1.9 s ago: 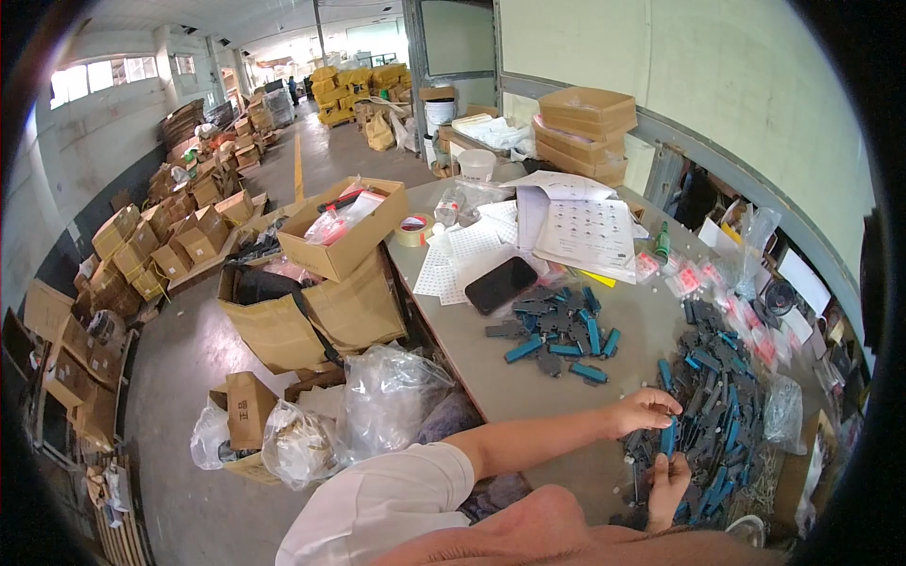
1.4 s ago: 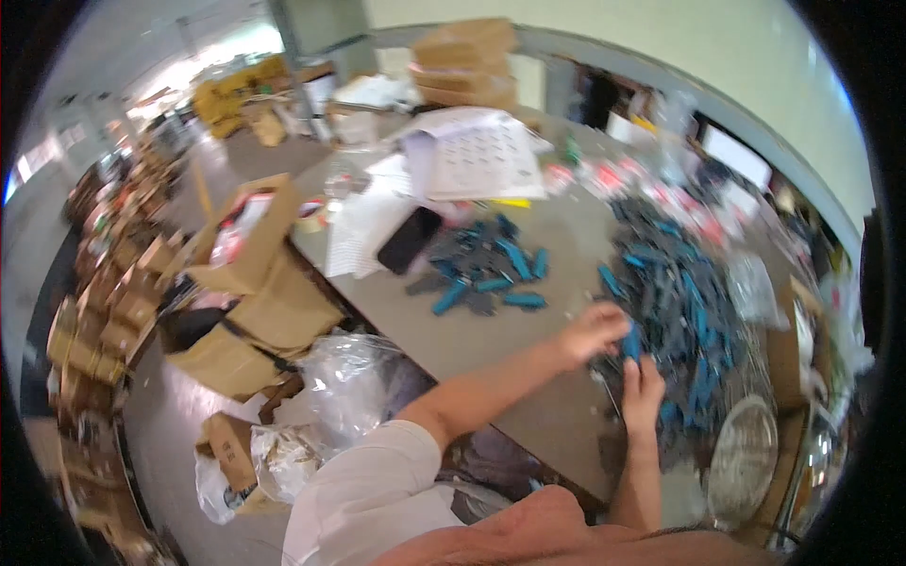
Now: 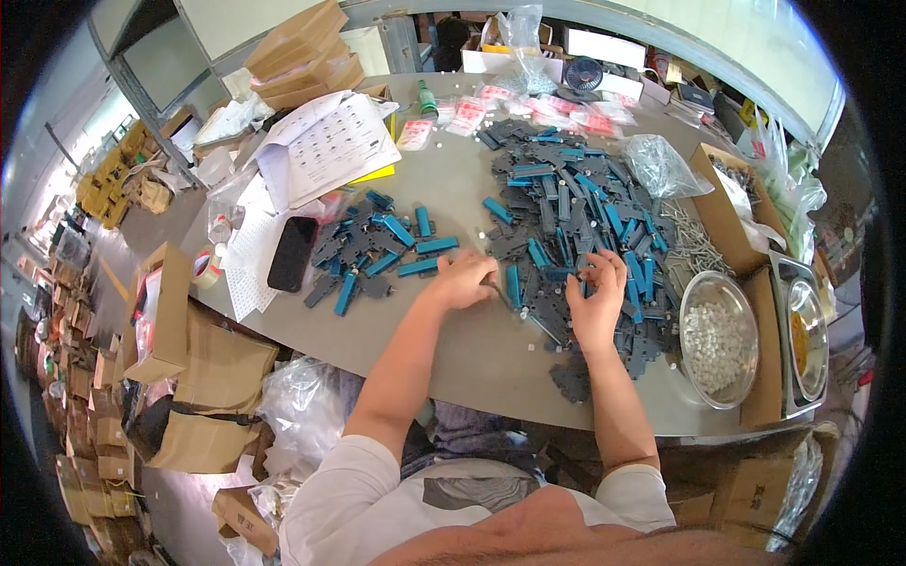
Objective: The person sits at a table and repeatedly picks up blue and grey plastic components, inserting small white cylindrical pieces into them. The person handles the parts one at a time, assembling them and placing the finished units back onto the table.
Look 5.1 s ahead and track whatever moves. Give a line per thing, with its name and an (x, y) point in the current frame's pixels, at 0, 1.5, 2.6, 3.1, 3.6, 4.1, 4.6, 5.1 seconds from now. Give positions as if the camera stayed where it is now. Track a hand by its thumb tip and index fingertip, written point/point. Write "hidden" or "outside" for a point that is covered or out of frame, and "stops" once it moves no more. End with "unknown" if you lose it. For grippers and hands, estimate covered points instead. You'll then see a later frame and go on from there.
blue plastic housing: (562, 273) (553, 287) (528, 272) (422, 217) hidden hidden hidden hidden
grey and blue plastic component: (491, 284) (527, 271) (522, 265) (419, 214) hidden hidden hidden hidden
grey and blue plastic component: hidden hidden hidden (512, 287) (513, 296) (515, 281) (537, 273) (535, 272)
grey plastic housing: hidden hidden hidden (540, 309) (540, 301) (545, 282) (543, 279) (534, 277)
left hand: (491, 302)/(488, 282) (538, 278)/(542, 265) (524, 260)/(530, 250) (429, 221)/(415, 202) (503, 314)/(517, 299) (515, 277)/(525, 263) (531, 271)/(547, 257) (520, 259)/(532, 247)
right hand: (574, 281)/(588, 258) (558, 286)/(561, 270) (531, 299)/(538, 297) (533, 322)/(545, 297) (551, 301)/(552, 293) (550, 288)/(549, 287) (544, 286)/(549, 291) (534, 296)/(547, 305)

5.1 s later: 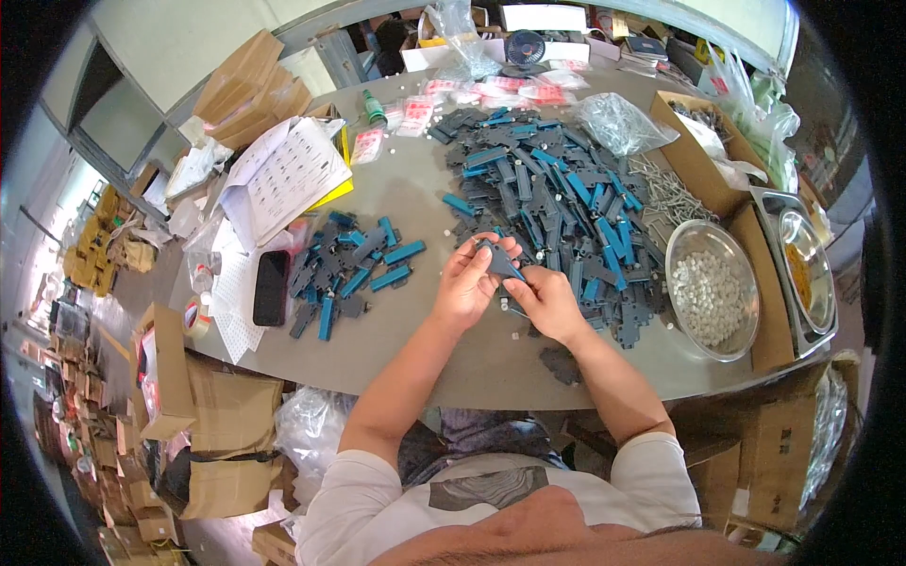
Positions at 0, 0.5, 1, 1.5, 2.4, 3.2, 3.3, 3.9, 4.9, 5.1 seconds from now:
blue plastic housing: hidden hidden hidden (526, 296) (525, 248) (496, 264) (496, 264) (358, 238) hidden hidden
grey plastic component: hidden hidden hidden (506, 281) (499, 264) (488, 259) (488, 260) (355, 238) hidden hidden
grey and blue plastic component: hidden hidden hidden hidden hidden hidden hidden (500, 246) (500, 281) (491, 252)
grey plastic housing: hidden hidden hidden hidden hidden hidden hidden (518, 310) (518, 299) (522, 290)
left hand: (484, 250)/(494, 236) (490, 252)/(501, 243) (484, 248)/(494, 241) (481, 275)/(475, 261) (505, 266)/(505, 247) (486, 254)/(494, 245) (485, 254)/(494, 246) (385, 238)/(365, 222) (491, 284)/(494, 277) (491, 272)/(494, 258)
right hand: (507, 284)/(523, 291) (508, 285)/(517, 285) (505, 288)/(522, 292) (538, 304)/(531, 286) (539, 263)/(551, 259) (509, 283)/(515, 279) (509, 284)/(514, 280) (530, 323)/(527, 295) (538, 303)/(537, 293) (541, 284)/(542, 282)

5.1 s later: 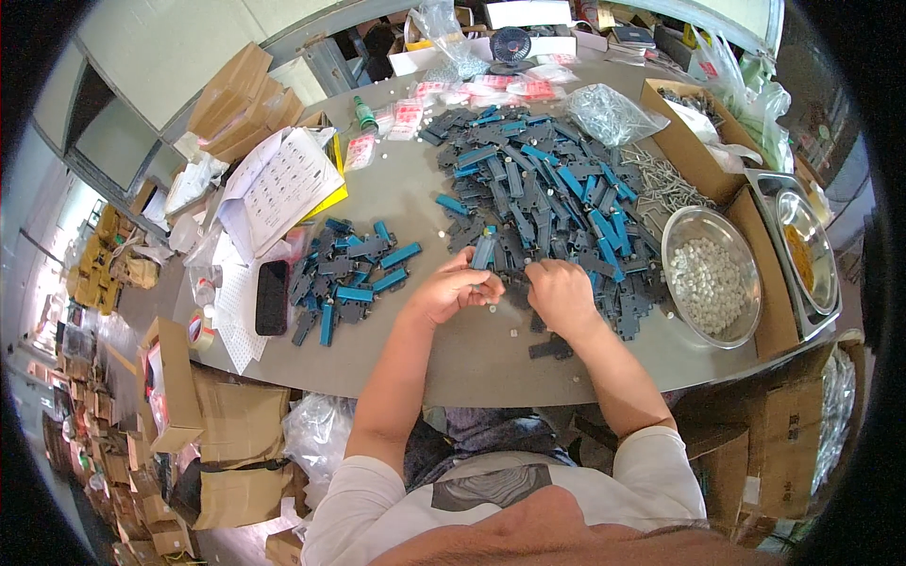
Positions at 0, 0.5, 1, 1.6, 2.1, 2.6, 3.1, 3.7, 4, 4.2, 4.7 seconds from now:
grey and blue plastic component: (484, 250) (491, 256) (492, 259) (489, 260) (358, 235) hidden hidden hidden hidden hidden hidden
grey plastic housing: (518, 287) (500, 266) (500, 265) (496, 266) (360, 239) hidden hidden hidden hidden hidden hidden
grey and blue plastic component: hidden hidden hidden hidden hidden (486, 256) (476, 247) (497, 266) stops
grey plastic housing: hidden hidden hidden hidden (521, 293) (519, 275) (529, 265) (508, 266) (515, 261) (520, 256) (511, 263)
left hand: (486, 271)/(488, 257) (502, 283)/(503, 246) (493, 255)/(504, 246) (473, 250)/(492, 246) (379, 237)/(347, 225) (495, 264)/(482, 250) (471, 248)/(469, 236) (491, 257)/(502, 250) (502, 269)/(510, 257) (499, 267)/(505, 253) (487, 265)/(497, 251)
right hand: (536, 280)/(538, 278) (512, 274)/(513, 274) (511, 274)/(519, 273) (500, 286)/(511, 287) (519, 302)/(522, 277) (532, 281)/(528, 278) (527, 270)/(528, 252) (515, 268)/(519, 256) (514, 272)/(522, 254) (520, 261)/(540, 243) (525, 256)/(541, 274)

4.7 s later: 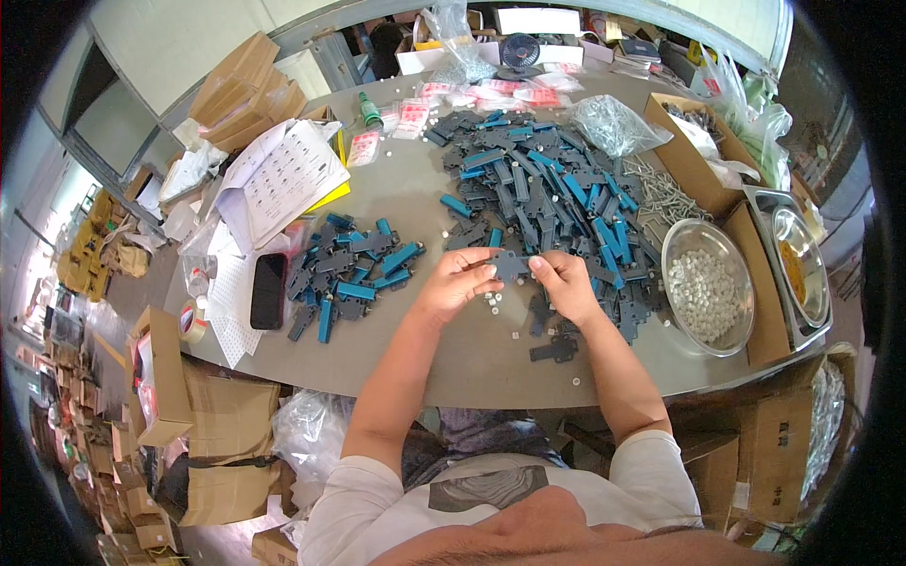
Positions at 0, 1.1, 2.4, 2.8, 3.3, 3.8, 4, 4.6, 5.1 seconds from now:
grey and blue plastic component: (507, 266) (509, 266) (513, 266) (515, 284) (501, 282) (505, 265) stops
grey plastic housing: (515, 266) (519, 264) (519, 270) (518, 291) (503, 288) (513, 266) stops
left hand: (492, 267)/(502, 254) (504, 280)/(508, 255) stops
right hand: (530, 260)/(544, 278) (529, 271)/(525, 251) (513, 271)/(518, 249) (519, 264)/(514, 259) (517, 272)/(519, 260) (515, 271)/(526, 247) (508, 279)/(520, 250) stops

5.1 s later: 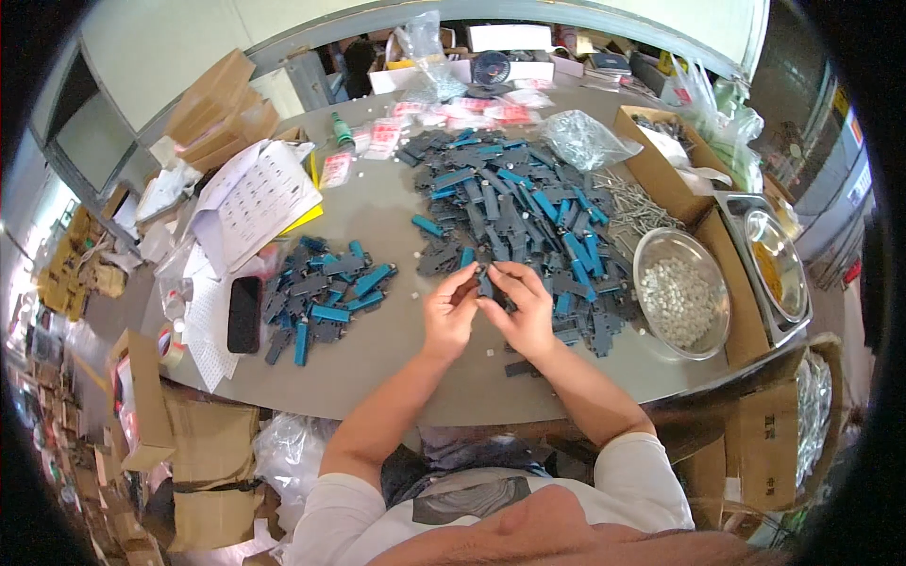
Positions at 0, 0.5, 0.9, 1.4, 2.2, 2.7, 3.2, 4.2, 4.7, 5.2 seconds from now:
grey and blue plastic component: (481, 282) (477, 284) (459, 277) (450, 272) (324, 253) hidden hidden hidden hidden hidden
grey plastic housing: (490, 287) (484, 288) (463, 285) (455, 277) (325, 257) hidden hidden hidden hidden hidden
grey and blue plastic component: hidden hidden hidden hidden hidden (442, 253) (455, 266) (483, 269) (482, 282) (489, 277)
blue plastic housing: hidden hidden hidden hidden hidden hidden hidden (515, 276) (499, 286) (502, 279)
left hand: (478, 295)/(474, 265) (470, 294)/(473, 267) (445, 272)/(441, 252) (431, 266)/(424, 240) (335, 253)/(321, 244) (437, 261)/(434, 244) (446, 265)/(448, 260) (473, 278)/(469, 261) (485, 294)/(490, 271) (485, 279)/(483, 267)
right hand: (484, 300)/(495, 269) (483, 304)/(495, 275) (471, 305)/(476, 280) (473, 293)/(483, 290) (462, 328)/(455, 299) (484, 318)/(486, 311) (503, 294)/(506, 278) (528, 277)/(529, 269) (505, 295)/(500, 267) (506, 286)/(510, 264)

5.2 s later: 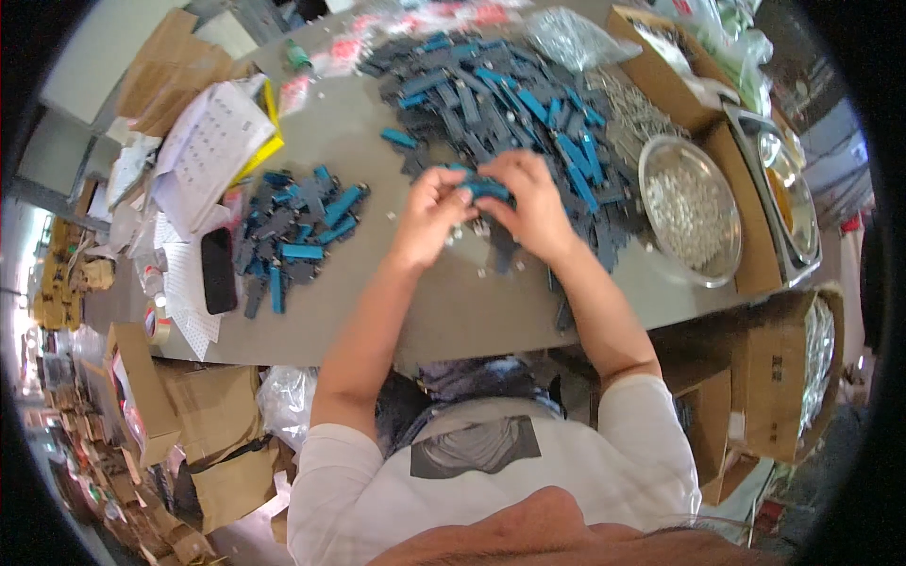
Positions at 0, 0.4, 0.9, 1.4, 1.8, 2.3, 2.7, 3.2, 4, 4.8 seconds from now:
grey and blue plastic component: (471, 188) (471, 189) (303, 166) (298, 137) stops
blue plastic housing: (487, 190) (480, 191) (308, 166) (300, 135) stops
grey and blue plastic component: hidden (553, 267) (553, 267) (553, 267) (557, 248) (498, 304) (506, 340) (495, 361) (486, 369) hidden
grey plastic housing: hidden hidden hidden hidden hidden (557, 274) (573, 316) (508, 354) (492, 366) hidden
blue and grey plastic component: (563, 308) (563, 308) (563, 308) (588, 277) (601, 268) (597, 264) (597, 264) (597, 264) (597, 264) (606, 266)
left hand: (467, 191)/(463, 178) (464, 190)/(464, 177) (310, 167)/(296, 160) (546, 275)/(548, 243) (544, 262)/(542, 231) (483, 311)/(490, 289) (506, 355)/(503, 304) (517, 378)/(498, 326) (474, 360)/(486, 346) (427, 199)/(415, 172)
right hand: (492, 198)/(494, 172) (497, 195)/(513, 193) (561, 220)/(578, 206) (582, 286)/(593, 258) (608, 260)/(620, 247) (563, 308)/(575, 283) (579, 347)/(579, 331) (513, 370)/(518, 365) (496, 388)/(508, 378) (608, 273)/(620, 266)

